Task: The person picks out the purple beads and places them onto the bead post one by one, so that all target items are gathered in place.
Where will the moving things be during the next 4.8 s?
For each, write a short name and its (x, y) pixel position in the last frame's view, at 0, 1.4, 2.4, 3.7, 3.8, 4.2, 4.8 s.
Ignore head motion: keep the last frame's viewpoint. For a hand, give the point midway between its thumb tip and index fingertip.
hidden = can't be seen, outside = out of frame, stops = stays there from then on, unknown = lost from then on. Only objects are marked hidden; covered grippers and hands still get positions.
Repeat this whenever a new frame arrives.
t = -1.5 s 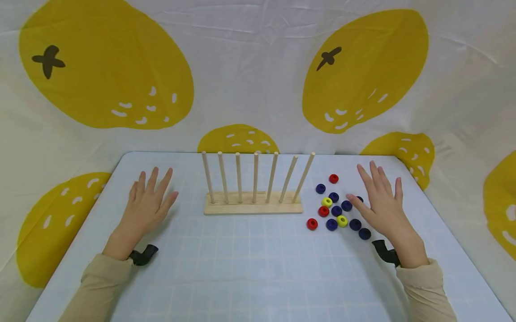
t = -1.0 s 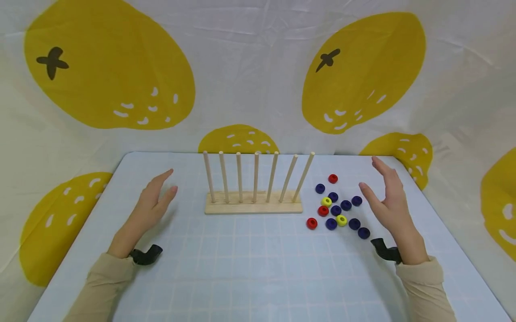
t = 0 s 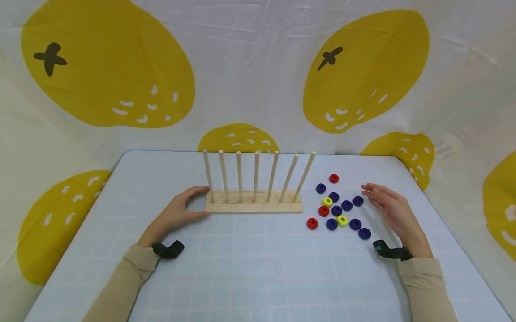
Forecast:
purple bead: (358, 201) (358, 206) (361, 209) (368, 186) (368, 184) (366, 173) (365, 159)
right hand: (371, 187) (361, 205) (361, 208) (370, 184) (370, 182) (369, 171) (367, 156)

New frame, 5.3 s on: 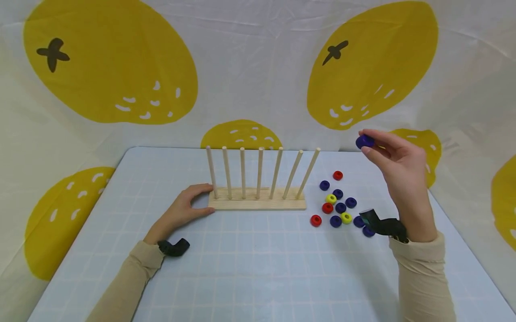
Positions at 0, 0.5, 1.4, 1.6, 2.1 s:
purple bead: (364, 142) (351, 131) (306, 113) (293, 113) (270, 110)
right hand: (366, 138) (351, 128) (303, 111) (289, 112) (263, 109)

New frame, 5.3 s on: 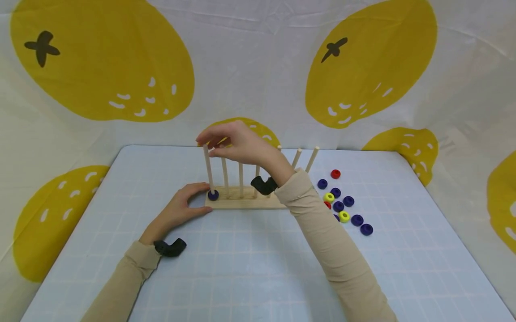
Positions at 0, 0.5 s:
right hand: (200, 148) (206, 127)

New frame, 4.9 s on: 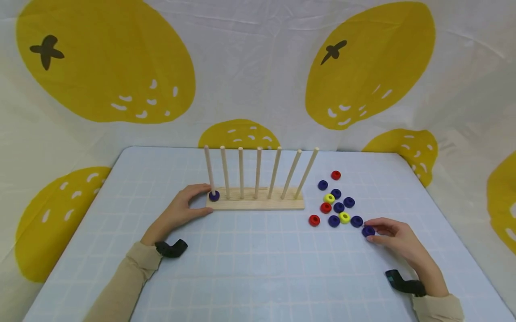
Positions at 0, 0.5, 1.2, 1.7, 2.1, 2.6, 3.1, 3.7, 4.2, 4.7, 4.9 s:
purple bead: (368, 232) (370, 229) (373, 222) (375, 215) (376, 205) (377, 183) (362, 165) (334, 146) (306, 133) (275, 124) (259, 121)
right hand: (366, 231) (368, 228) (372, 222) (372, 217) (374, 206) (375, 183) (362, 165) (333, 147) (305, 134) (274, 124) (259, 122)

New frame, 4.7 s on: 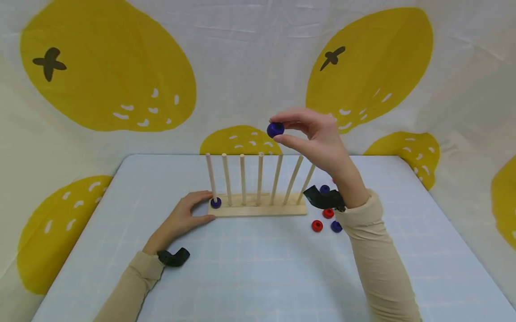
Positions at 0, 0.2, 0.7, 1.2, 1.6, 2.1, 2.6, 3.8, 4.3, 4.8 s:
purple bead: (276, 130) (260, 127) (229, 133) (213, 152) (206, 151) (207, 155) (208, 162) (215, 199) stops
right hand: (275, 130) (260, 128) (224, 133) (208, 154) (203, 153) (202, 157) (201, 162) (229, 142) (260, 154) (293, 163)

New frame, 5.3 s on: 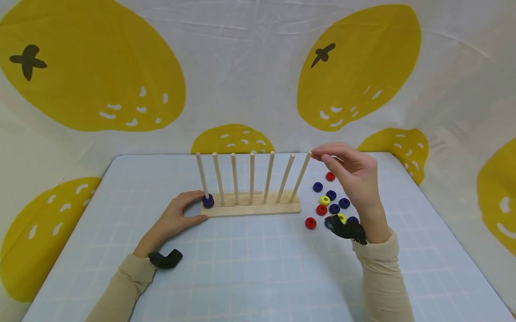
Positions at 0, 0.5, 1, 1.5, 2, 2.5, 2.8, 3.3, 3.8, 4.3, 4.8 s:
purple bead: (344, 203) (344, 203) (344, 203) (344, 203) (344, 203) (343, 204) (343, 204) (343, 203) (343, 201) (346, 197) (347, 191)
right hand: (322, 154) (350, 158) (353, 172) (353, 192) (349, 201) (346, 203) (346, 203) (345, 203) (346, 201) (348, 196) (349, 190)

